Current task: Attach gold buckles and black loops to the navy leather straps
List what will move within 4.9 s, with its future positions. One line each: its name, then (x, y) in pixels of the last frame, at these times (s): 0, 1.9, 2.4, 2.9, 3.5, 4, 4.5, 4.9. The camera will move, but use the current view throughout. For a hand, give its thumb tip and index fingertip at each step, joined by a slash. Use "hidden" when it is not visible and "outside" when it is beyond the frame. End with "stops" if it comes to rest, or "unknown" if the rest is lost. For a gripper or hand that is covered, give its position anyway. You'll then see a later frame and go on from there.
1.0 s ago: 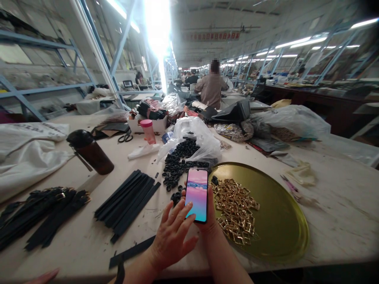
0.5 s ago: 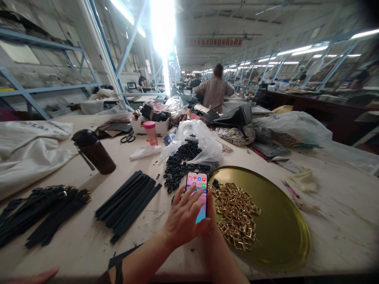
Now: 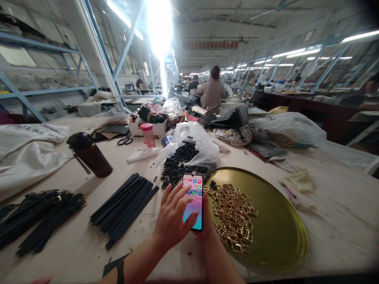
navy leather strap: (117, 263) hidden (142, 255) (133, 280) outside (153, 246) (147, 253) (149, 256)
left hand: (193, 213)/(192, 205) outside/(121, 263) (151, 250)/(150, 248) (167, 257)/(163, 264) (171, 264)/(175, 280) (165, 249)/(169, 257) (167, 234)/(169, 241) (167, 232)/(170, 239)
right hand: (205, 193)/(184, 190) (138, 217)/(118, 226) (181, 234)/(182, 239) (177, 236)/(180, 249) (174, 249)/(178, 259) (173, 245)/(171, 243) (213, 195)/(211, 195) (208, 191)/(205, 189)

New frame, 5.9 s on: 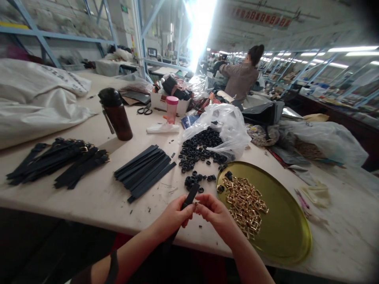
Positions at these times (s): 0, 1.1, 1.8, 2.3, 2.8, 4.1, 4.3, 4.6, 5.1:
navy leather strap: (186, 204) (186, 201) (189, 218) (189, 216) (193, 217) (189, 206) stops
gold buckle: (196, 205) (189, 205) (196, 211) (195, 213) (191, 220) (184, 209) hidden hidden hidden
black loop: (201, 190) (201, 190) (201, 190) (201, 190) (201, 190) (201, 190) (201, 191) (199, 200) (197, 206)
left hand: (198, 204)/(197, 206) (189, 208)/(189, 209) (188, 222)/(185, 232) (193, 220)/(190, 230) (196, 220)/(190, 230) (192, 212)/(192, 206) (187, 209)/(185, 216) (190, 207)/(186, 218) (190, 206)/(187, 216)
right hand: (198, 207)/(196, 201) (187, 207)/(189, 204) (199, 208)/(195, 203) (198, 210)/(196, 212) (197, 216)/(195, 224) (202, 194)/(199, 195) (202, 193)/(199, 192) (201, 203)/(201, 202) (200, 202)/(199, 207)

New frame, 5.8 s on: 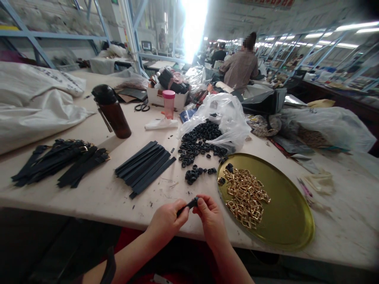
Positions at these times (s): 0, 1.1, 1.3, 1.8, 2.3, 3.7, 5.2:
navy leather strap: (186, 207) (188, 209) (187, 211) (178, 217) (191, 217) (194, 225) (191, 221)
gold buckle: hidden (187, 207) (186, 209) (193, 215) (207, 218) hidden hidden
black loop: (195, 202) (194, 208) (194, 211) (188, 226) (196, 216) (198, 224) (194, 222)
left hand: (187, 209)/(186, 218) (186, 212)/(190, 207) (188, 211)/(185, 208) (187, 218)/(186, 217) (192, 221)/(193, 219) (189, 223)/(197, 216) (188, 223)/(183, 228)
right hand: (198, 200)/(197, 198) (194, 207)/(193, 207) (203, 204)/(194, 212) (189, 218)/(191, 224) (196, 214)/(196, 213) (197, 226)/(195, 225) (198, 224)/(191, 215)

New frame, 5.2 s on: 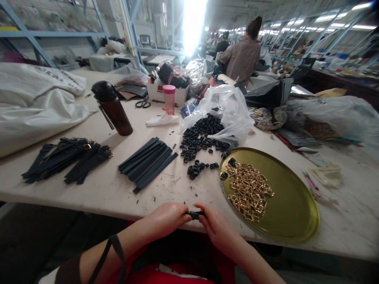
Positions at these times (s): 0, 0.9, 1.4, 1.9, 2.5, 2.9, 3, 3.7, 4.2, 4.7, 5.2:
navy leather strap: (192, 215) (194, 212) (181, 201) (170, 201) (171, 198) stops
navy leather strap: hidden hidden (159, 169) (169, 161) (177, 190) (183, 212) (179, 212) (192, 188) (195, 200) (192, 194) (193, 199)
black loop: (196, 215) (194, 212) (189, 202) (188, 197) (195, 195) stops
black loop: (212, 166) (212, 166) (212, 166) (212, 166) (212, 166) (212, 166) (211, 165) (202, 184) (199, 197) hidden hidden
left hand: (190, 217)/(186, 221) (190, 215)/(188, 222) (173, 197)/(174, 196) (165, 167)/(163, 167) (178, 189)/(176, 188) (198, 196)/(198, 203) (196, 192)/(196, 199) (191, 190)/(190, 200) (195, 205)/(197, 198) (193, 197)/(191, 205) (194, 202)/(191, 211)
right hand: (200, 217)/(193, 208) (196, 217)/(189, 207) (193, 202)/(189, 198) (194, 194)/(191, 194) (209, 187)/(207, 191) (203, 177)/(202, 182) (209, 169)/(208, 172) (204, 183)/(201, 184) (197, 200)/(200, 187) (232, 174)/(230, 178) (228, 173)/(227, 173)

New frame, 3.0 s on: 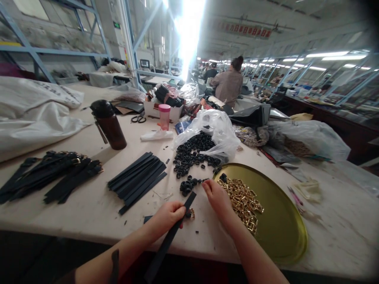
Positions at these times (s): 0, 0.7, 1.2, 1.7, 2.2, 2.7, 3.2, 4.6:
navy leather strap: (172, 234) (185, 206) (188, 220) (185, 213) (186, 219) (186, 221) (189, 224) (190, 221)
black loop: (204, 181) (195, 203) (192, 216) hidden hidden hidden hidden hidden
left hand: (190, 211)/(190, 219) (185, 209)/(183, 220) (188, 226)/(191, 217) (186, 216)/(184, 225) (187, 223)/(184, 233) (187, 225)/(184, 235) stops
right hand: (203, 185)/(202, 188) (197, 201)/(195, 202) (190, 220)/(193, 205) (224, 191)/(223, 195) (220, 190)/(220, 190) (227, 193)/(224, 190) (223, 191)/(224, 189) (218, 188)/(217, 186)

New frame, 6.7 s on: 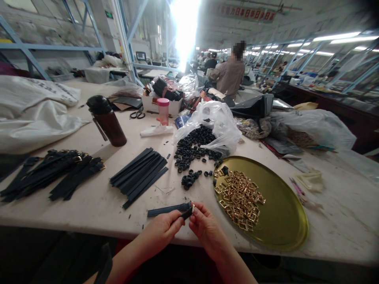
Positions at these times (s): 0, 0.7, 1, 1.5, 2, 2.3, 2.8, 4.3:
navy leather strap: (185, 215) (193, 212) (191, 213) (189, 211) (188, 218) (190, 226) (191, 221) (190, 214)
gold buckle: (193, 209) (187, 213) (186, 215) (184, 214) (183, 219) (183, 226) (185, 222) (200, 211)
left hand: (184, 219)/(184, 228) (189, 219)/(185, 229) (189, 218)/(185, 228) (185, 217)/(182, 227) (184, 222)/(183, 233) (186, 232)/(182, 242) (186, 229)/(183, 234) (191, 217)/(187, 225)
right hand: (194, 209)/(194, 206) (191, 213)/(189, 214) (192, 213)/(188, 218) (186, 217)/(186, 215) (187, 222)/(187, 221) (187, 226)/(191, 230) (188, 222)/(190, 224) (201, 203)/(193, 206)

